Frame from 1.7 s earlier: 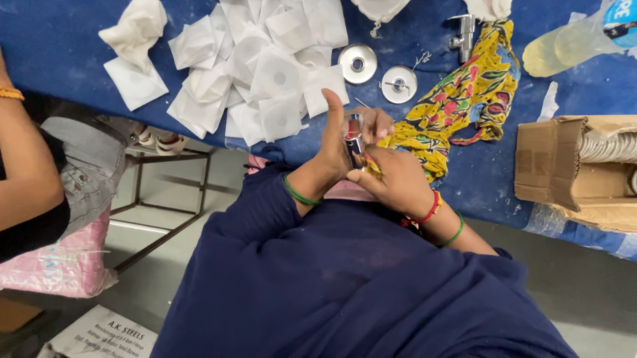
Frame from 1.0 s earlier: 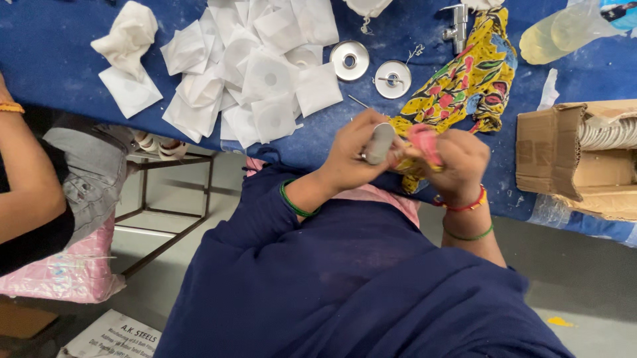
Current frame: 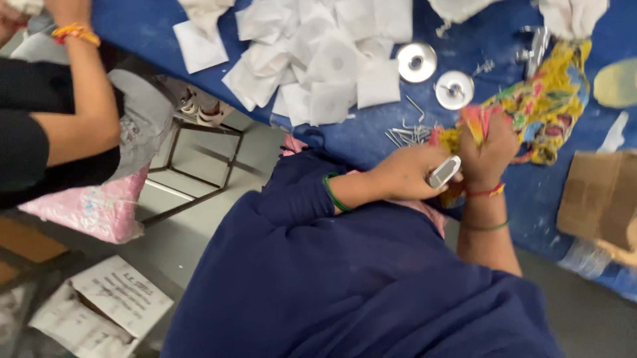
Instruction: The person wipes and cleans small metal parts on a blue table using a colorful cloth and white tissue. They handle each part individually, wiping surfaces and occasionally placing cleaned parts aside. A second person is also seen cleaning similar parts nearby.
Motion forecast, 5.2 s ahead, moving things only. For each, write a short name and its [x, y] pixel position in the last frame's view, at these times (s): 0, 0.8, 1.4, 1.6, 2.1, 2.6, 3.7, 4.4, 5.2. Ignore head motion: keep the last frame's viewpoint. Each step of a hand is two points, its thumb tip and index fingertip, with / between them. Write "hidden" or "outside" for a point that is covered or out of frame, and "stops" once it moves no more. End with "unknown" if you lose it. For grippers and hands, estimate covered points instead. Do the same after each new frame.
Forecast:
yellow floral cloth: [527, 109] [531, 114] [527, 120] [532, 118] [531, 112] [534, 122] [528, 134] outside [580, 108]
chrome angle valve: [444, 173] [407, 119] [403, 77] [367, 22] outside hidden hidden hidden hidden
chrome angle valve: [535, 50] [535, 50] [535, 50] [535, 50] [535, 50] [535, 50] hidden [516, 99] [450, 117]
left hand: [444, 190]/[455, 180] [400, 93]/[425, 106] [394, 94]/[390, 72] [344, 48]/[347, 33] outside outside [434, 155]/[443, 146] [523, 72]/[536, 88] [451, 89]/[481, 99]
right hand: [468, 121]/[472, 113] [488, 112]/[491, 113] [484, 112]/[489, 115] [487, 115]/[492, 118] [485, 115]/[489, 111] [489, 119]/[493, 116] [529, 50]/[547, 41] [546, 101]/[558, 87] [471, 129]/[463, 135]

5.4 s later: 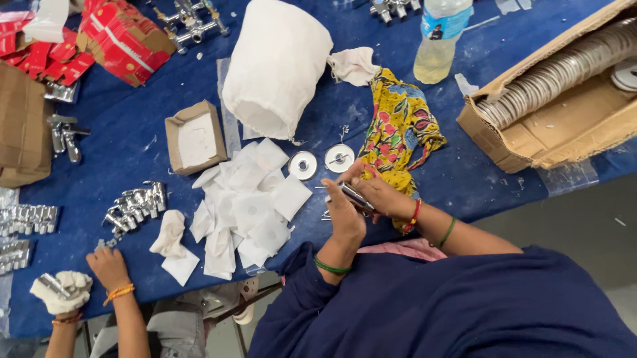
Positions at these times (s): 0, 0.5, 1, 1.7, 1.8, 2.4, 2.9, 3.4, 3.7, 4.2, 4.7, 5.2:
yellow floral cloth: [396, 134] [392, 144] [394, 143] [378, 150] [380, 145] [370, 153] [374, 154] [417, 150] [368, 164] [364, 157] [367, 156] [359, 168]
chrome angle valve: [355, 197] [342, 190] [332, 196] [323, 202] [322, 198] [308, 182] [319, 171] [367, 158] [405, 203] [403, 187] [358, 163] [338, 160]
left hand: [321, 182]/[354, 165] [316, 187]/[335, 169] [300, 191]/[323, 168] [293, 201]/[308, 171] [293, 201]/[309, 170] [328, 175]/[324, 172] [318, 167]/[327, 166] [383, 174]/[374, 159] [408, 206]/[407, 193] [412, 200]/[404, 196] [359, 158]/[377, 146] [327, 163]/[344, 153]
right hand: [355, 180]/[354, 201] [339, 196]/[337, 177] [356, 199]/[350, 194] [329, 209]/[325, 196] [332, 205]/[336, 200] [373, 168]/[366, 152] [396, 178]/[401, 162] [440, 135]/[439, 129] [371, 181]/[367, 174] [381, 165]/[373, 161] [354, 178]/[353, 155] [368, 177]/[356, 162]

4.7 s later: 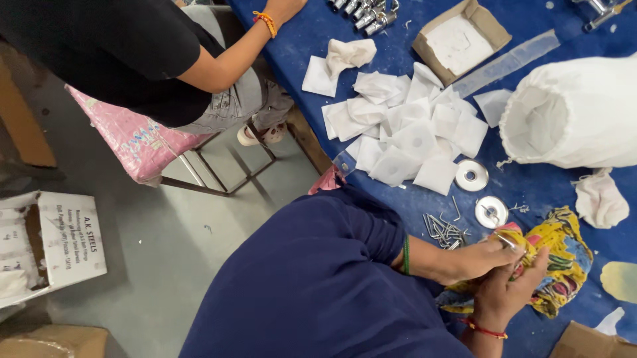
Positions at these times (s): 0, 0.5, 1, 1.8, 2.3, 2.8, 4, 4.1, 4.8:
yellow floral cloth: [542, 259] [526, 254] [528, 261] [529, 270] [538, 258] [531, 261] [519, 257] [519, 260] [526, 267]
chrome angle valve: [506, 244] [483, 218] [478, 238] [498, 238] [467, 205] [468, 214] hidden hidden hidden
left hand: [514, 244]/[524, 256] [482, 209]/[494, 222] [491, 228]/[495, 231] [498, 249]/[497, 242] [465, 186]/[479, 213] [465, 193]/[464, 203] [376, 6]/outside [372, 20]/[366, 9] [431, 252]/[443, 242]
right hand: [508, 251]/[532, 242] [522, 266]/[528, 248] [487, 248]/[478, 236] [484, 256]/[484, 245] [504, 254]/[498, 259] [494, 251]/[492, 256] [492, 253]/[490, 259] [493, 253]/[492, 258] [520, 249]/[545, 238]

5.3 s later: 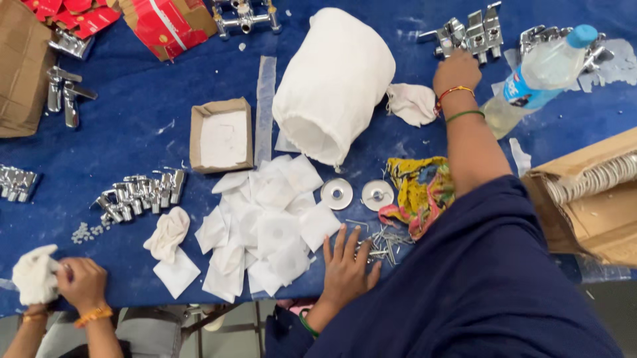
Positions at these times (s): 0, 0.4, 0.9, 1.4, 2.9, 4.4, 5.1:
yellow floral cloth: [418, 194] [418, 194] [418, 194] [424, 217] [408, 211] [377, 273] [378, 253]
large chrome tap valve: [444, 42] [441, 33] [357, 194] [337, 232] [426, 275] [340, 267] [333, 266]
left hand: [377, 263]/[367, 244] [373, 254]/[367, 232] [357, 223]/[355, 204] [355, 239]/[355, 227] [431, 290]/[421, 261] [317, 252]/[345, 231] [299, 250]/[328, 239]
right hand: [435, 66]/[451, 58] [434, 56]/[438, 67] [385, 213]/[392, 208] [447, 255]/[454, 221] [429, 208]/[430, 206] [356, 278]/[347, 252] [359, 284]/[358, 277]

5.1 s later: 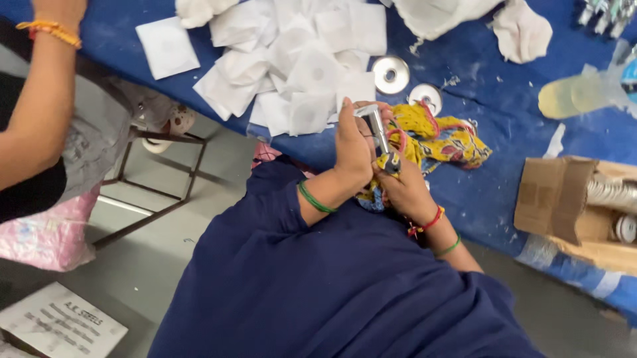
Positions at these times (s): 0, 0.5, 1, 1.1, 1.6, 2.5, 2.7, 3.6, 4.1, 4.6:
yellow floral cloth: [428, 141] [444, 158] [445, 150] [443, 150] [436, 134] [432, 146] [415, 141] [431, 132] [417, 125] [424, 139]
large chrome tap valve: [376, 132] [396, 126] [402, 170] [403, 180] [408, 183] [344, 114] [341, 90] hidden hidden hidden
left hand: [345, 101]/[379, 107] [406, 125]/[413, 115] [414, 176]/[422, 156] [415, 187]/[421, 166] [407, 192]/[413, 176] [305, 78]/[366, 69] [313, 67]/[349, 57] outside outside outside
right hand: [380, 165]/[379, 160] [409, 170]/[408, 157] [410, 166]/[412, 143] [410, 141]/[408, 118] [429, 119]/[426, 106] [409, 171]/[395, 149] [451, 150]/[445, 130] [449, 131]/[452, 124] [434, 124]/[441, 112] [445, 138]/[450, 128]

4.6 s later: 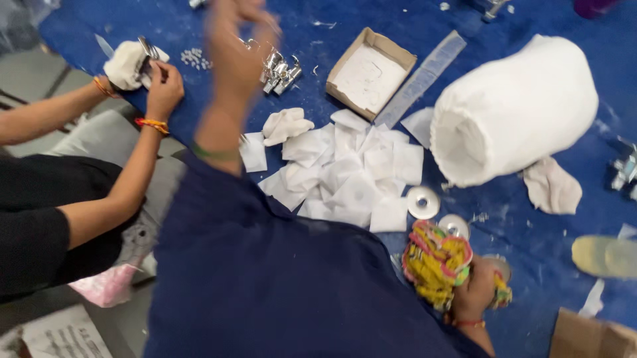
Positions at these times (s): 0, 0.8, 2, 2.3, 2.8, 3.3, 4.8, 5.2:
yellow floral cloth: [438, 261] [490, 227] [498, 296] outside [464, 310] [476, 321] [463, 291] [478, 325]
large chrome tap valve: hidden [635, 148] [430, 288] [406, 300] [396, 297] [416, 306] [439, 347] hidden
left hand: [286, 32]/outside [418, 289]/[431, 272] [403, 235]/[425, 233] [378, 262]/[423, 251] [364, 252]/[411, 238] [420, 302]/[434, 282] [426, 355]/[434, 336] [378, 266]/[426, 264]
right hand: [459, 264]/[464, 253] [578, 164]/[593, 173] [444, 313]/[459, 302] outside [447, 312]/[463, 292] [426, 316]/[438, 299] [455, 266]/[458, 256] [405, 329]/[413, 302]

